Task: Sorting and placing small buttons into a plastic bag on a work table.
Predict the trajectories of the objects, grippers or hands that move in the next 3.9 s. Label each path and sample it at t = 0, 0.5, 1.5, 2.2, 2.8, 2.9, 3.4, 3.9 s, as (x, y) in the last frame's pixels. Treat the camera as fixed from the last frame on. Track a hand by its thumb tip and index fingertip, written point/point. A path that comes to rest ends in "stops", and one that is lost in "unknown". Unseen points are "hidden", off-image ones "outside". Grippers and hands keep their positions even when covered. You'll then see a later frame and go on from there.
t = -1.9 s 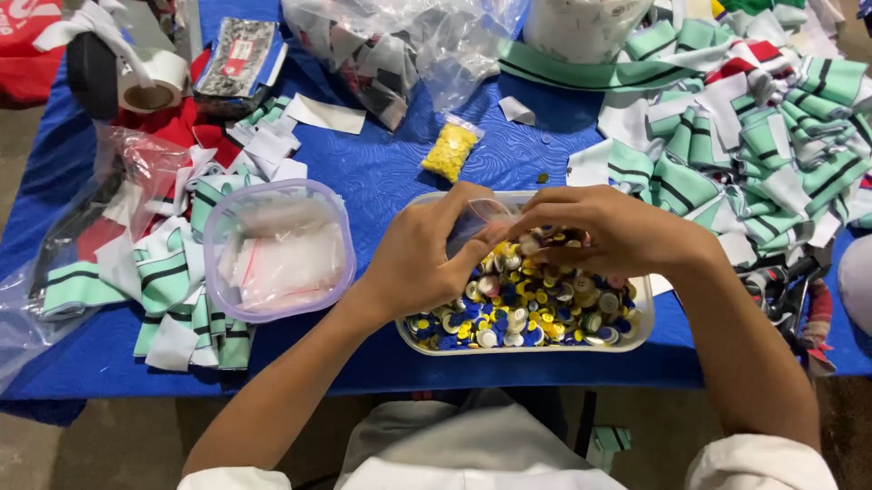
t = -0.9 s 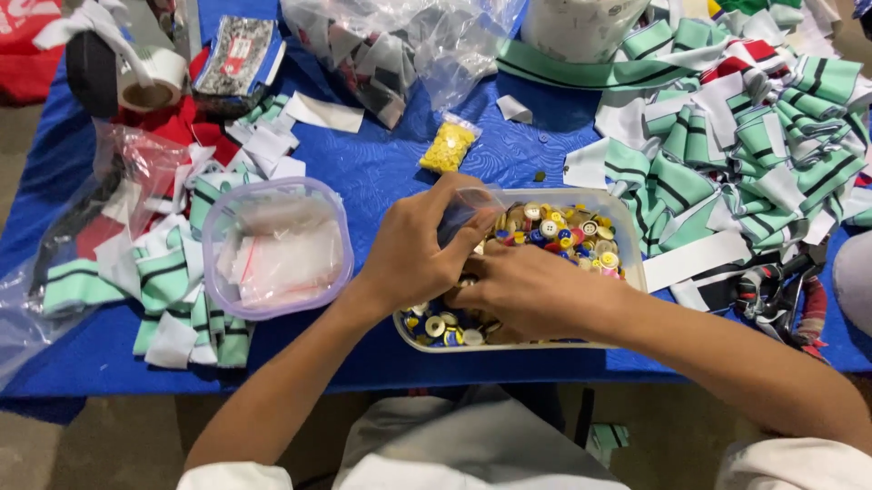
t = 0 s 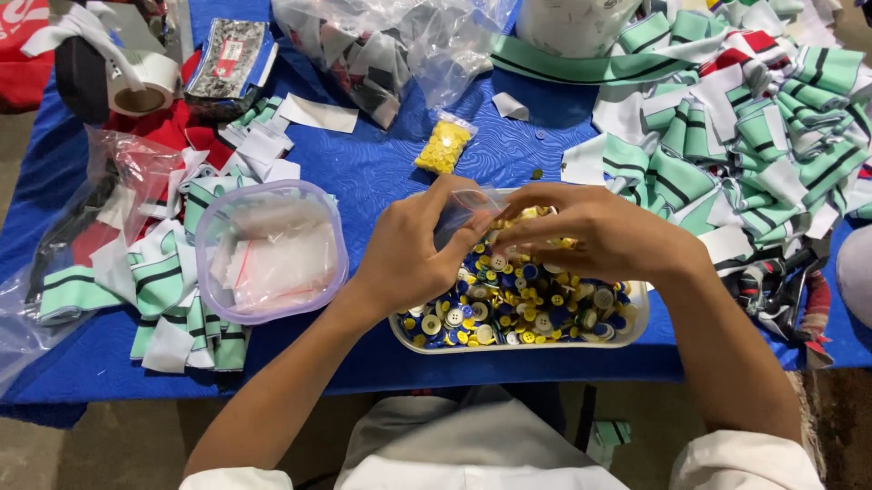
small clear zip bag with blue buttons: (466, 215) (462, 216) (463, 217) (477, 237) (475, 215) (473, 213) (472, 206) (475, 217)
left hand: (483, 216)/(484, 205) (484, 220)/(483, 205) (486, 221)/(480, 196) (502, 256)/(500, 230) (488, 248)/(495, 185) (488, 244)/(494, 181) (486, 233)/(485, 182) (491, 240)/(491, 196)
right hand: (529, 253)/(495, 251) (511, 292)/(507, 272) (503, 288)/(495, 289) (515, 224)/(505, 220) (522, 209)/(508, 203) (520, 217)/(505, 204) (513, 224)/(494, 208) (511, 229)/(495, 215)

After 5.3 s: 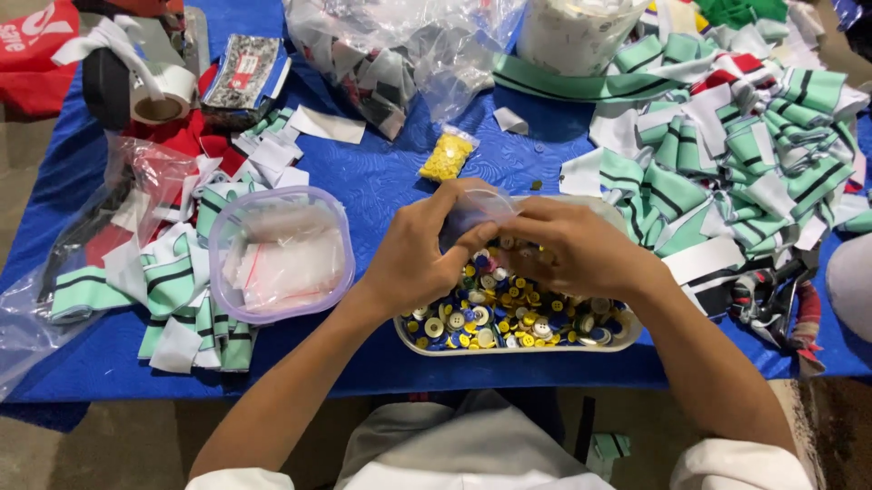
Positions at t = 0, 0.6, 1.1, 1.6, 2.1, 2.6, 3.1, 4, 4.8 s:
left hand: (497, 224)/(491, 198) (499, 239)/(493, 207) (497, 241)/(490, 216) (503, 241)/(497, 212) (502, 241)/(495, 213) (503, 238)/(495, 211) (503, 240)/(496, 215) (504, 240)/(496, 216) (507, 254)/(495, 216)
right hand: (501, 259)/(486, 241) (505, 254)/(499, 239) (525, 230)/(508, 228) (524, 232)/(508, 228) (515, 241)/(496, 218) (518, 235)/(499, 209) (520, 241)/(495, 218) (529, 226)/(504, 208) (526, 220)/(514, 206)

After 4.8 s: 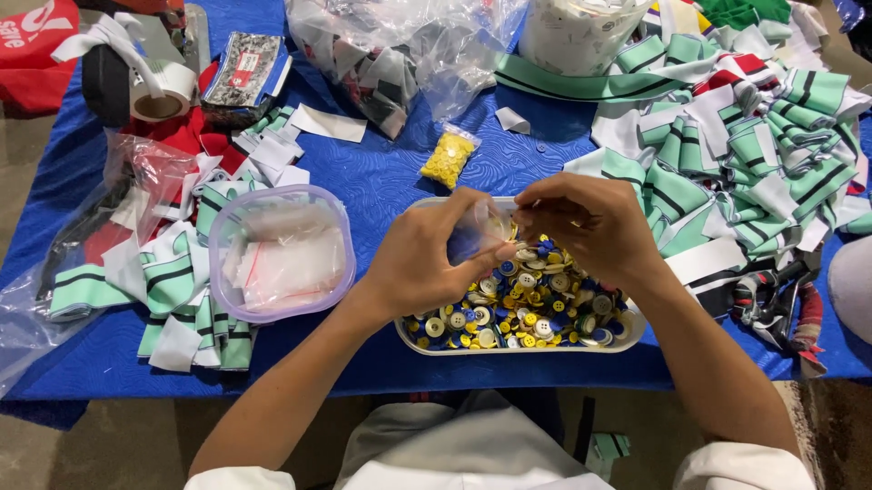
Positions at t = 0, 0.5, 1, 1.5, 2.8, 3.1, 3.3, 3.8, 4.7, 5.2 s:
small clear zip bag with blue buttons: (477, 231) (488, 252) (481, 231) (477, 217) (478, 217) (478, 216) (481, 220) (476, 219) stops
left hand: (509, 254)/(496, 215) (508, 282)/(510, 231) (502, 259)/(494, 217) (489, 248)/(496, 188) (484, 249)/(491, 186) (486, 247)/(493, 181) (495, 247)/(491, 209) (497, 239)/(495, 207) (494, 226)/(493, 193) (489, 230)/(494, 192)
right hand: (528, 219)/(515, 205) (517, 243)/(511, 241) (537, 208)/(525, 199) (510, 272)/(495, 258) (516, 266)/(500, 256) (518, 237)/(504, 234) (535, 214)/(516, 205) (522, 232)/(505, 227) (519, 251)/(512, 241) (507, 260)/(507, 242)

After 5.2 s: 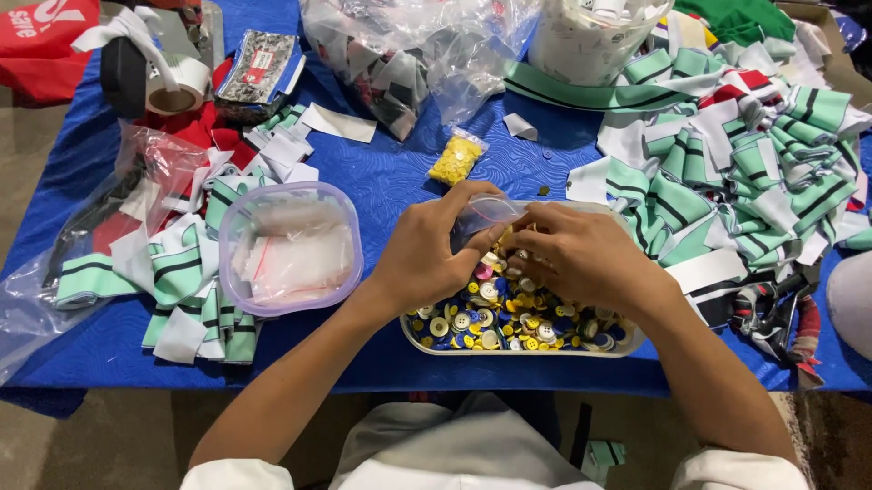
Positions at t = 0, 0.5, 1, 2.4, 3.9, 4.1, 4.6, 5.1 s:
small clear zip bag with blue buttons: (484, 219) (488, 215) (492, 233) (489, 220) (491, 228) (491, 236) (495, 246) (495, 232)
left hand: (499, 232)/(505, 195) (501, 233)/(503, 191) (513, 247)/(506, 217) (496, 236)/(505, 214) (498, 249)/(506, 197) (511, 257)/(507, 216) (515, 268)/(515, 223) (500, 259)/(516, 197)
right hand: (513, 263)/(514, 246) (515, 270)/(516, 246) (533, 220)/(516, 216) (518, 260)/(504, 250) (535, 234)/(526, 227) (541, 232)/(528, 226) (543, 222)/(529, 213) (509, 307)/(505, 274)

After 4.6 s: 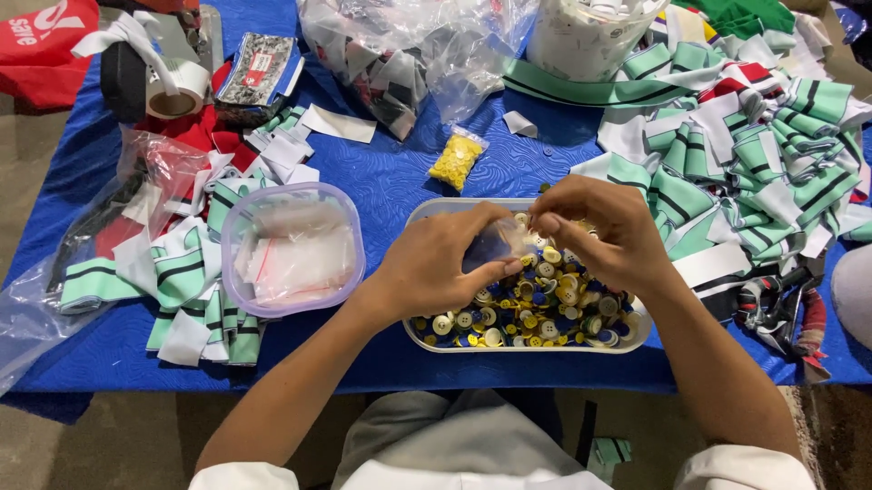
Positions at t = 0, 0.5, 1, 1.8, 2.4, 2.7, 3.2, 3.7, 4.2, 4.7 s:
small clear zip bag with blue buttons: (495, 244) (495, 229) (487, 220) (487, 228) (487, 229) (493, 235) (497, 246) (496, 247) (495, 234) (487, 211)
pink button: hidden hidden hidden (526, 224) (542, 229) (551, 223) (536, 235) (541, 229) (525, 235) (511, 240)
left hand: (515, 266)/(515, 220) (501, 257)/(515, 194) (500, 243)/(501, 196) (503, 245)/(503, 206) (507, 251)/(505, 208) (506, 258)/(511, 213) (503, 272)/(511, 219) (503, 274)/(511, 222) (505, 264)/(518, 208) (504, 233)/(502, 204)
right hand: (543, 219)/(528, 210) (510, 305)/(506, 272) (520, 263)/(506, 247) (538, 229)/(515, 227) (541, 233)/(542, 238) (549, 234)/(556, 238) (534, 248)/(536, 237) (537, 244)/(541, 234) (531, 242)/(520, 225) (536, 237)/(519, 229)

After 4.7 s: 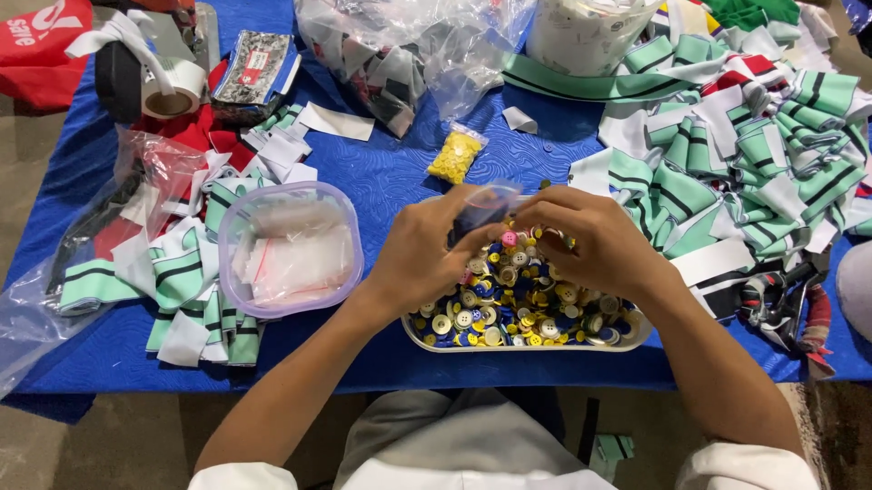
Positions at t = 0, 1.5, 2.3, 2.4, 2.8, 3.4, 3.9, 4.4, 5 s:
small clear zip bag with blue buttons: (485, 210) (479, 209) (479, 213) (479, 217) (489, 237) (477, 209) (482, 203) (485, 211) (492, 226)
left hand: (502, 232)/(500, 203) (495, 225)/(497, 181) (495, 230)/(498, 190) (499, 243)/(501, 190) (513, 260)/(495, 231) (498, 238)/(492, 187) (495, 234)/(491, 172) (499, 238)/(505, 196) (508, 238)/(512, 206)
right hand: (535, 236)/(518, 228) (530, 222)/(498, 220) (529, 239)/(509, 233) (527, 240)/(509, 233) (536, 231)/(526, 217) (551, 234)/(523, 222) (528, 262)/(508, 250) (520, 246)/(503, 237) (538, 213)/(532, 201)

